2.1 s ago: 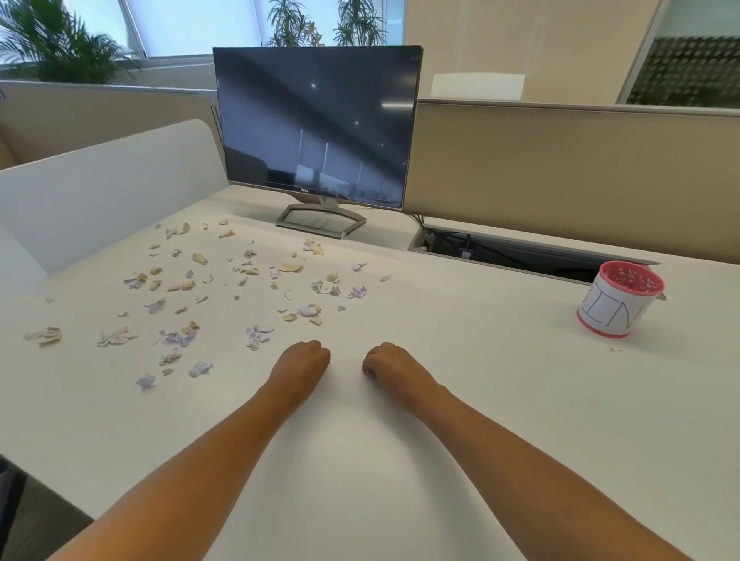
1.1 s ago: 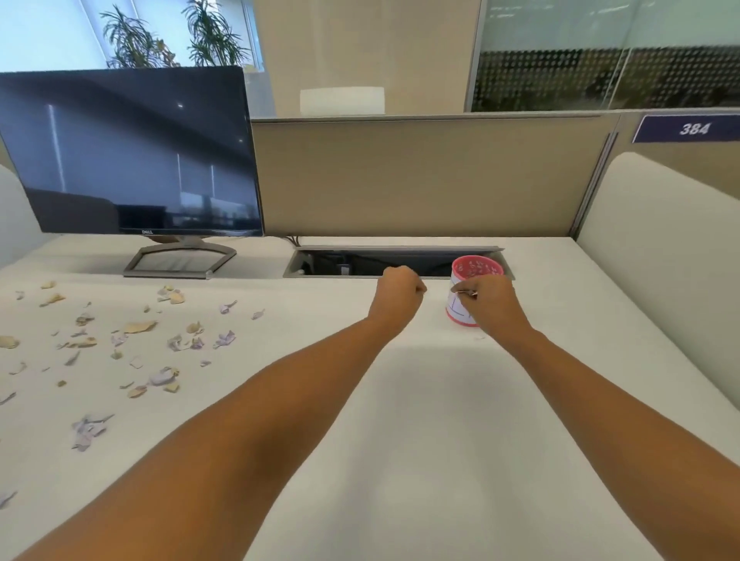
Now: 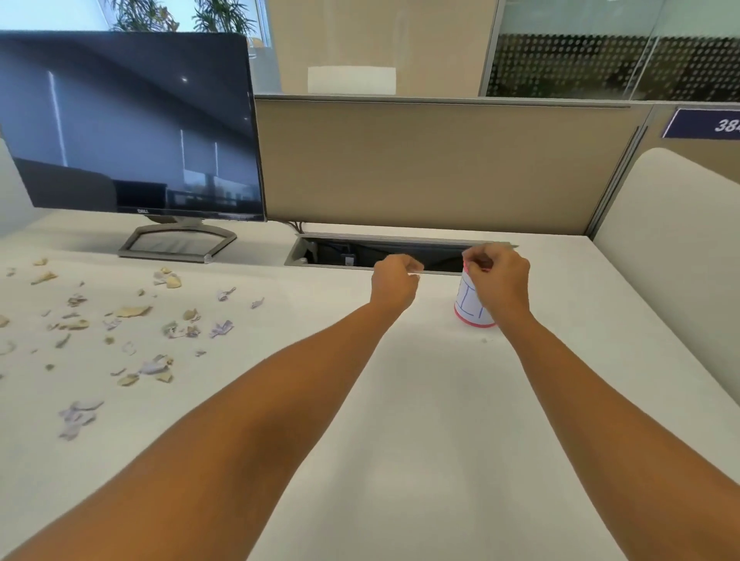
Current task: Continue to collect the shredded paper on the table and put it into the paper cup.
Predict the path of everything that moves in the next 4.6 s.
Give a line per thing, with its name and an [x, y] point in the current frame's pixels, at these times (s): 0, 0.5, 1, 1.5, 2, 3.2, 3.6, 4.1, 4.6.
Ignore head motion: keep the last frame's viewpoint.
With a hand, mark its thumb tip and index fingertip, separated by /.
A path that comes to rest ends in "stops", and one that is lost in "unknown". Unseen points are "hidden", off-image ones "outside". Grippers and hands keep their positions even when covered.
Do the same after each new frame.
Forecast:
crumpled lilac paper scraps: outside outside outside outside outside [336, 361] [442, 290] [495, 251] hidden
lilac paper shreds: [77, 418] [77, 418] [77, 418] [70, 429] [51, 451] [380, 369] [481, 307] [502, 262] hidden
left hand: [413, 274]/[416, 266] [169, 390]/[196, 375] outside outside outside/[5, 469] [327, 361]/[333, 360] [447, 285]/[432, 290] [481, 247]/[485, 247] [484, 250]/[494, 230]
right hand: [471, 255]/[469, 250] [272, 357]/[261, 357] [95, 432]/[104, 405] [61, 434]/[50, 401] [59, 439]/[64, 460] [382, 367]/[374, 362] [473, 307]/[473, 299] [504, 256]/[499, 255] [513, 249]/[503, 245]

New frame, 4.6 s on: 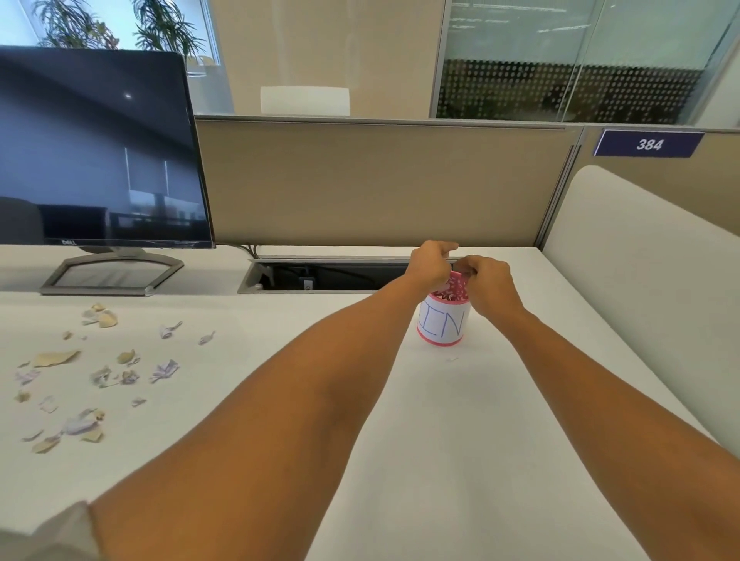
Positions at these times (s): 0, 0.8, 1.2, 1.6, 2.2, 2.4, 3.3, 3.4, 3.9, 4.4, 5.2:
white and yellow paper scraps: [76, 428] [76, 428] [76, 428] [76, 428] [81, 425] [71, 430] [247, 405] [266, 402] [361, 389] [449, 287] hidden
left hand: [441, 270]/[449, 248] [320, 370]/[322, 344] [75, 494]/[66, 456] [29, 509]/outside [59, 442]/[56, 410] [49, 445]/[69, 414] [50, 496]/[84, 467] [76, 488]/[110, 457] [273, 389]/[291, 377] [402, 272]/[409, 273] [431, 275]/[429, 257]
right hand: [468, 267]/[459, 264] [349, 363]/[336, 359] [199, 434]/[186, 435] [104, 460]/[116, 418] [79, 439]/[87, 394] [83, 432]/[77, 413] [203, 451]/[203, 453] [230, 442]/[225, 442] [361, 388]/[355, 383] [446, 282]/[446, 279] [455, 268]/[450, 266]

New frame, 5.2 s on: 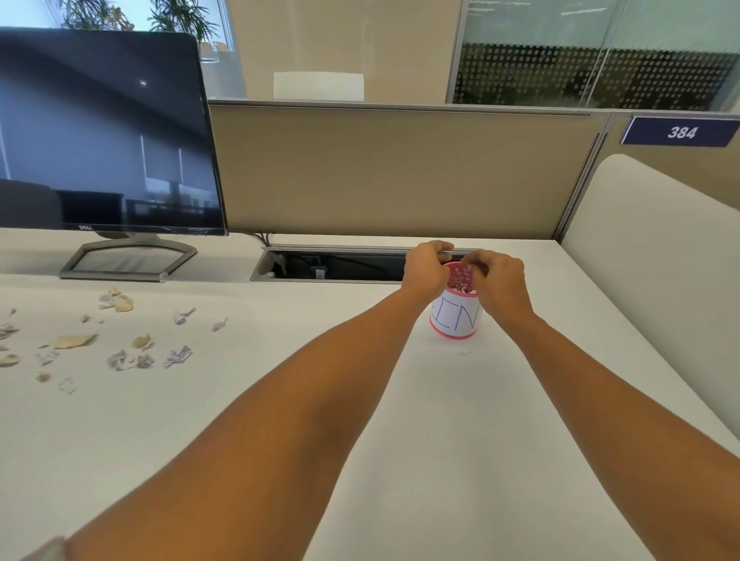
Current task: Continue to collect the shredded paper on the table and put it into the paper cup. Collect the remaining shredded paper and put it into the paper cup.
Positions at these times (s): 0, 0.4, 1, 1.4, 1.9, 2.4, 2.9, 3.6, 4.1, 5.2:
lilac and beige paper scraps: [149, 360] [149, 360] [149, 360] [140, 363] [141, 392] [170, 403] [251, 391] [359, 375] [468, 272] hidden
left hand: [446, 266]/[445, 248] [276, 329]/[280, 311] [108, 381]/[66, 361] [121, 371]/[135, 341] [115, 383]/[107, 400] [87, 424]/[109, 408] [62, 454]/[87, 435] [279, 365]/[293, 355] [424, 268]/[429, 263] [388, 320]/[389, 307]
right hand: [472, 259]/[466, 257] [350, 318]/[346, 312] [170, 374]/[183, 344] [140, 376]/[140, 348] [164, 383]/[155, 408] [204, 390]/[195, 389] [184, 411]/[181, 426] [368, 371]/[362, 372] [471, 266]/[468, 265] [456, 335]/[448, 326]

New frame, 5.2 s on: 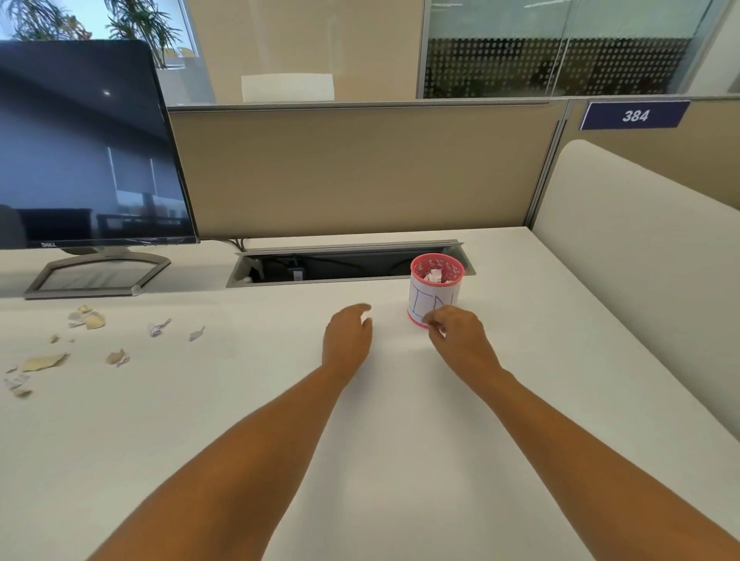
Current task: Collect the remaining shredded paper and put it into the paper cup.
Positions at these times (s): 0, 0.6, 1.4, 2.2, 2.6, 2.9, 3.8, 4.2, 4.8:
left hand: [365, 316]/[366, 303] [350, 349]/[346, 328] [333, 375]/[333, 350] [134, 372]/[113, 341] [147, 351]/[147, 322] [139, 347]/[153, 330] [153, 402]/[174, 395] [231, 391]/[252, 376] [386, 277]/[391, 270]
right hand: [432, 325]/[424, 317] [426, 336]/[416, 333] [408, 265]/[398, 260] [208, 345]/[208, 332] [182, 338]/[203, 308] [159, 337]/[153, 312] [235, 375]/[232, 380] [324, 378]/[315, 374] [431, 273]/[418, 272]

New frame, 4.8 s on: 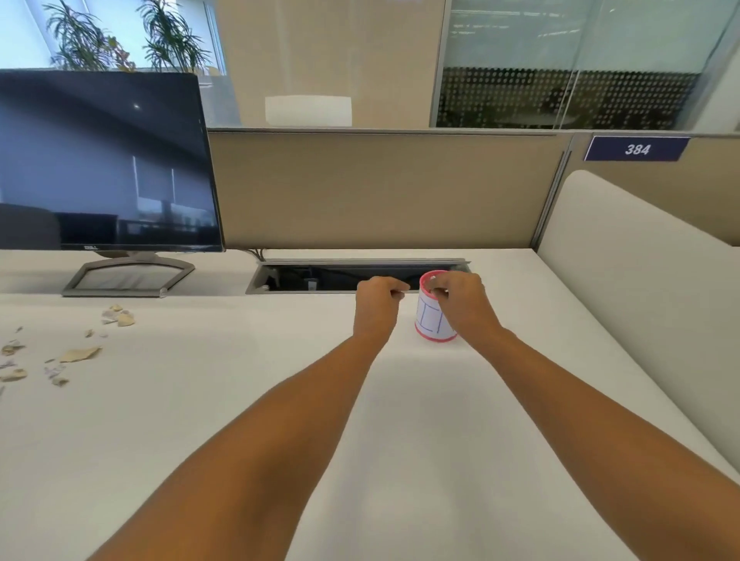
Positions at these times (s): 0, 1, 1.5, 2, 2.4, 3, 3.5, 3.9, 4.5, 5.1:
lilac and yellow paper shreds: outside outside outside outside outside outside outside outside [102, 450] [302, 373]
left hand: [396, 291]/[401, 284] [417, 255]/[422, 259] [375, 328]/[376, 322] [234, 436]/[240, 413] outside outside outside outside outside [298, 367]/[301, 374]
right hand: [438, 289]/[426, 287] [451, 264]/[443, 263] [390, 330]/[382, 325] [250, 464]/[264, 428] [58, 531]/[90, 473] outside outside outside [96, 466]/[95, 468] [357, 378]/[351, 378]

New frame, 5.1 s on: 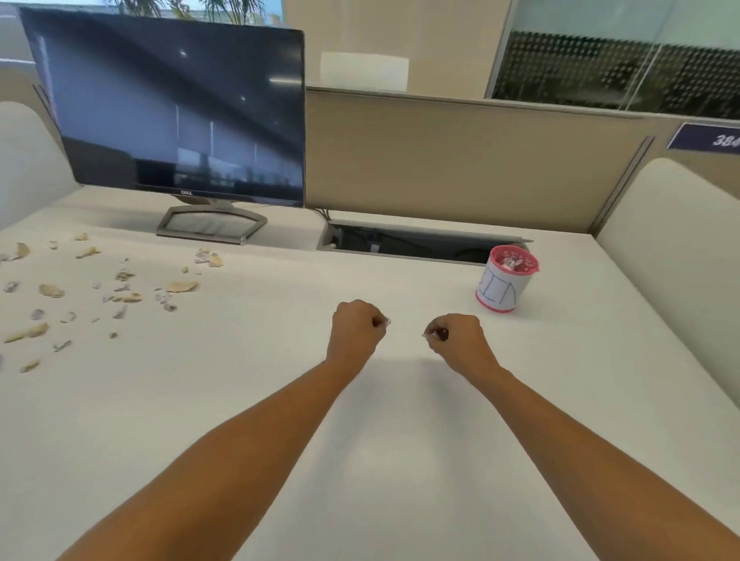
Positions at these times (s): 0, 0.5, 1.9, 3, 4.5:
lilac and yellow paper shreds: [385, 323] [499, 252] hidden hidden hidden
left hand: [383, 318]/[384, 324] [496, 249]/[492, 251] [314, 335]/[317, 325] outside [24, 433]/[50, 410]
right hand: [432, 334]/[425, 333] [516, 259]/[520, 253] [389, 325]/[374, 323] outside [197, 393]/[187, 404]

